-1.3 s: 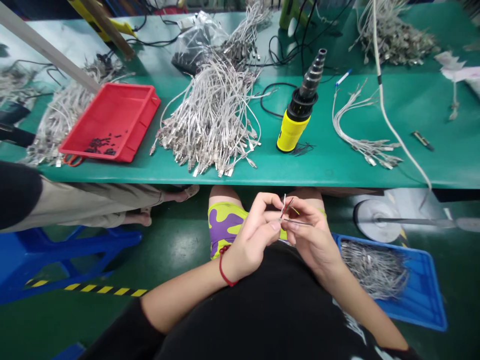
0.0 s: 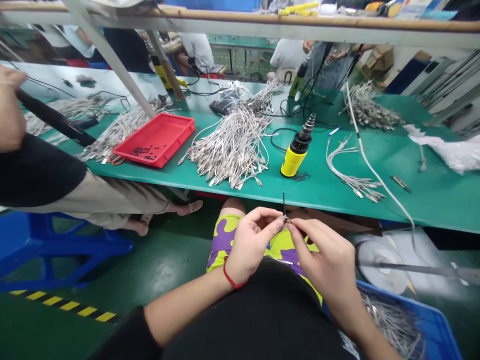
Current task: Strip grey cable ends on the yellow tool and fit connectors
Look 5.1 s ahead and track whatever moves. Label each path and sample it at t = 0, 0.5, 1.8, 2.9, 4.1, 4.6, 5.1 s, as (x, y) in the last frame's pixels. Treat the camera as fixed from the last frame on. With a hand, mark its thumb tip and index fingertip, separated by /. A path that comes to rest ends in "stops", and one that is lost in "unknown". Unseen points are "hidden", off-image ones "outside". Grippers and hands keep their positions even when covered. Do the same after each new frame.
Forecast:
grey cable with connector: (285, 222) (290, 226) (294, 182) (300, 196) (297, 200) (316, 214) (328, 217)
left hand: (284, 223)/(282, 216) (293, 232)/(287, 221) (295, 175)/(290, 176) (294, 176)/(299, 176) (291, 179)/(294, 180) (294, 219)/(298, 236) (282, 232)/(284, 240)
right hand: (293, 232)/(289, 227) (301, 231)/(292, 221) (290, 187)/(284, 175) (288, 201)/(287, 189) (288, 203)/(285, 193) (324, 177)/(316, 185) (338, 165)/(332, 175)

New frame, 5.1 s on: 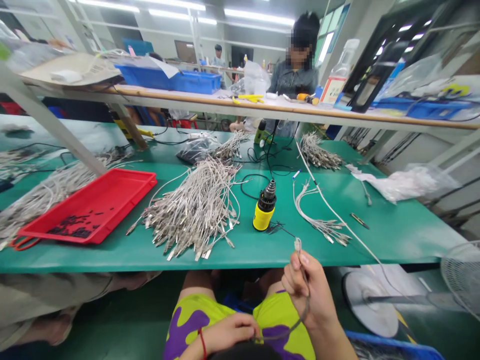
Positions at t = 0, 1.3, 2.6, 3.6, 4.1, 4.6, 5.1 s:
grey cable with connector: (303, 314) (272, 239) (270, 239) (276, 239) (277, 240) (286, 243) (290, 234)
left hand: (257, 333)/(261, 342) (230, 252)/(239, 248) (231, 253)/(238, 249) (231, 254)/(238, 249) (231, 254)/(238, 249) (236, 256)/(245, 254) (251, 247)/(261, 251)
right hand: (299, 254)/(296, 269) (280, 188)/(283, 195) (281, 188)/(283, 195) (287, 191)/(288, 197) (290, 192)/(291, 198) (304, 192)/(300, 201) (285, 194)/(285, 198)

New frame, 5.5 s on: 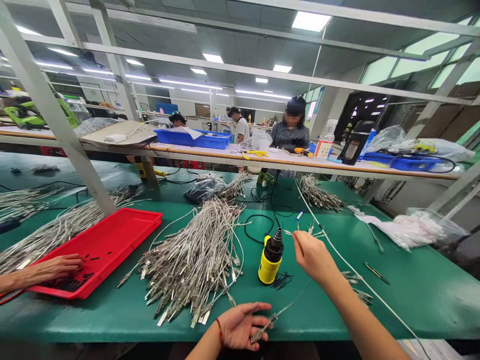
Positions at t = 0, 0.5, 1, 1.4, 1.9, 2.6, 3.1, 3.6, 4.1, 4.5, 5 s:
grey cable with connector: (302, 292) (300, 292) (300, 295) (303, 296) (305, 297) (307, 300) outside outside outside outside outside
left hand: (259, 304)/(270, 308) (259, 302)/(269, 307) (259, 302)/(269, 307) (259, 302)/(268, 306) (259, 303)/(268, 306) (259, 303)/(270, 308) outside outside outside outside outside
right hand: (294, 241)/(291, 245) (291, 238)/(288, 241) (292, 241)/(289, 243) (293, 245)/(289, 245) (294, 249)/(290, 249) (296, 254)/(291, 251) (327, 341)/outside outside outside outside outside

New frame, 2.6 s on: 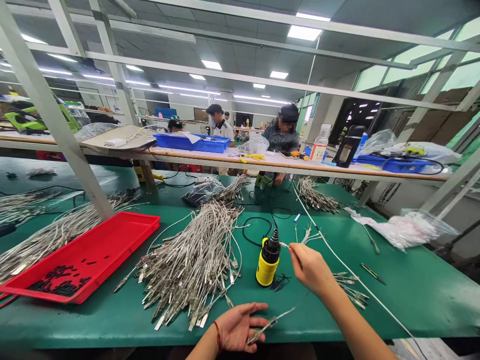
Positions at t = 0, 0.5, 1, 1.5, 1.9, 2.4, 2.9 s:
grey cable with connector: (303, 298) outside outside outside outside outside outside
left hand: (257, 303)/(267, 308) outside outside outside outside outside outside
right hand: (292, 253)/(286, 251) (318, 332)/(318, 355) outside outside outside outside outside

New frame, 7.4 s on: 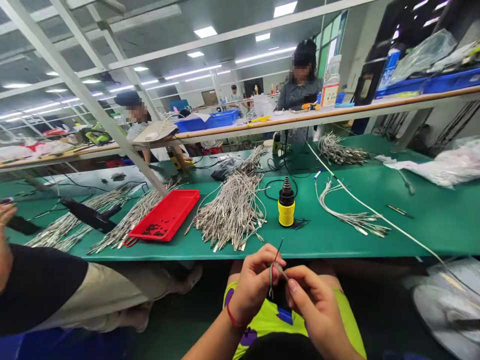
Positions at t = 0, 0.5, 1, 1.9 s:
grey cable with connector: (285, 280) (289, 282) (285, 274) (277, 269)
left hand: (278, 271)/(284, 268) (278, 268)/(282, 272) (273, 251)/(276, 258) (266, 249)/(268, 253)
right hand: (289, 284)/(280, 283) (291, 285)/(281, 289) (285, 272)/(278, 278) (280, 273)/(273, 278)

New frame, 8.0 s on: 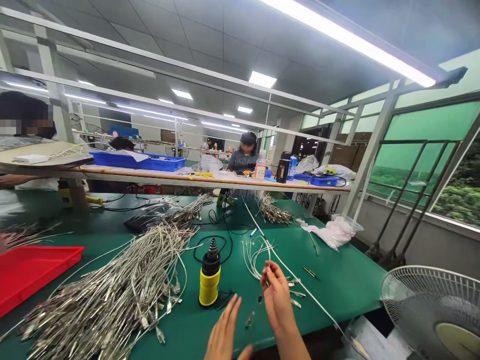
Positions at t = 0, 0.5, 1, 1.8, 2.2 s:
grey cable with connector: (266, 280) (274, 354) outside outside (136, 359)
right hand: (269, 270)/(268, 265) (286, 318)/(280, 317) outside (210, 322)/(214, 311) (205, 323)/(207, 311)

